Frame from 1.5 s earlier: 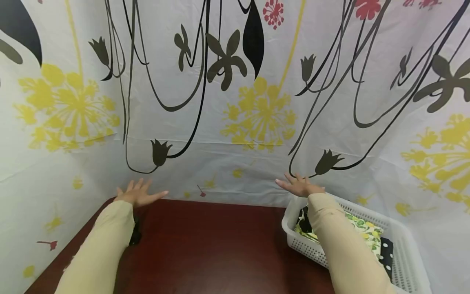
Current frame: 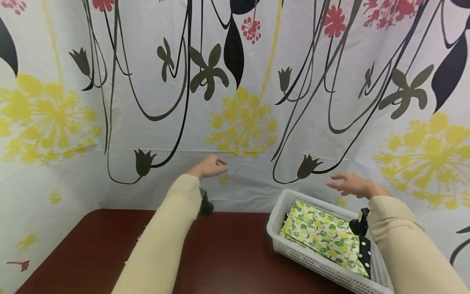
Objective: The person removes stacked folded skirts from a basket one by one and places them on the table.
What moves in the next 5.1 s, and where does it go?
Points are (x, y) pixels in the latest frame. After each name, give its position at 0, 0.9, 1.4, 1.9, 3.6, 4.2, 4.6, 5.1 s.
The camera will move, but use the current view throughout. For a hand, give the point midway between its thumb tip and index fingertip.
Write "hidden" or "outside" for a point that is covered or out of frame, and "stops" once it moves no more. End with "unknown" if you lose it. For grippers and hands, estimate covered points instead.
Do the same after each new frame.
folded lemon-print skirt: (322, 234) (322, 234) (322, 234) (322, 234) (321, 225) (321, 223) (320, 221) (322, 215)
left hand: (231, 166) (282, 188) (297, 200) (302, 213) (296, 229) (295, 223) (293, 217) (295, 210)
right hand: (334, 181) (353, 208) (357, 224) (355, 239) (351, 246) (356, 242) (360, 231) (361, 222)

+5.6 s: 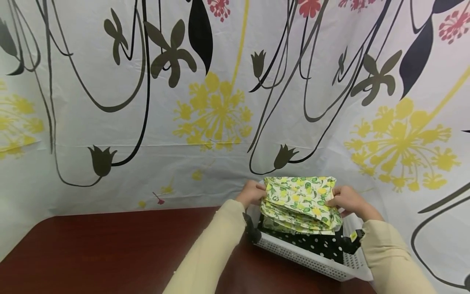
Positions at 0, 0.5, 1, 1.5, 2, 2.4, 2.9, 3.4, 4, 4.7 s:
folded lemon-print skirt: (300, 202) (296, 191) (292, 178) (282, 168) (266, 164) (249, 162) (218, 168) (198, 174) (180, 184) (164, 198)
left hand: (270, 192) (267, 184) (260, 172) (249, 162) (232, 156) (215, 157) (186, 164) (165, 173) (147, 182) (130, 193)
right hand: (337, 202) (335, 191) (332, 178) (323, 168) (306, 164) (290, 163) (261, 166) (243, 171) (226, 179) (209, 192)

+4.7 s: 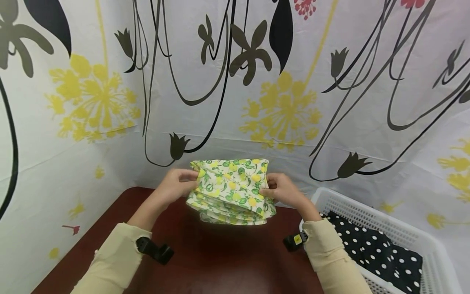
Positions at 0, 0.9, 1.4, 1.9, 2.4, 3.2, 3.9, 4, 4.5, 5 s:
folded lemon-print skirt: (231, 189) (204, 189) (186, 187) (170, 190) (166, 201) (170, 213) (172, 212) (172, 213) (174, 218) (174, 218)
left hand: (203, 180) (177, 180) (159, 177) (143, 177) (143, 190) (142, 219) (141, 221) (141, 220) (152, 210) (178, 195)
right hand: (271, 190) (245, 190) (227, 189) (209, 193) (204, 204) (204, 219) (205, 223) (205, 222) (218, 210) (234, 201)

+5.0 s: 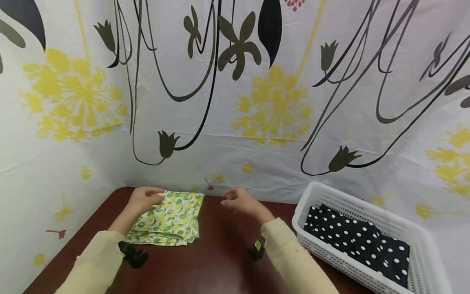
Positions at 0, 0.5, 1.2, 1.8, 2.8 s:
left hand: (168, 195) (206, 186) (256, 185) (296, 185) (334, 190)
right hand: (226, 199) (250, 188) (291, 183) (323, 192) (363, 201)

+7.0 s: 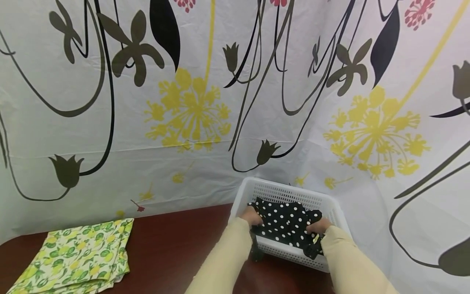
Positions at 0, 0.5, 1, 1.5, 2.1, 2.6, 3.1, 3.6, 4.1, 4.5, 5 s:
folded black polka-dot skirt: (285, 224) (283, 220) (283, 213) (282, 205) (269, 204) (248, 198) (214, 198) (184, 205) (170, 219) (169, 230) (171, 236)
left hand: (266, 223) (263, 218) (261, 205) (257, 197) (244, 196) (219, 190) (185, 194) (153, 202) (139, 220) (141, 233) (145, 239)
right hand: (317, 232) (315, 227) (316, 215) (314, 207) (302, 204) (281, 197) (251, 197) (225, 201) (210, 213) (205, 223) (208, 226)

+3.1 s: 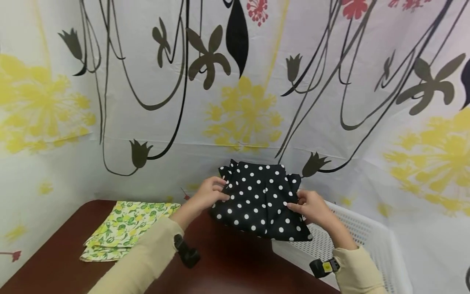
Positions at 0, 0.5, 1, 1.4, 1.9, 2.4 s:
folded black polka-dot skirt: (259, 200) (230, 201) (216, 211) (212, 221) (213, 227) hidden
left hand: (232, 191) (204, 192) (190, 206) (188, 219) (190, 225) unknown
right hand: (296, 206) (270, 205) (253, 214) (245, 222) (247, 226) unknown

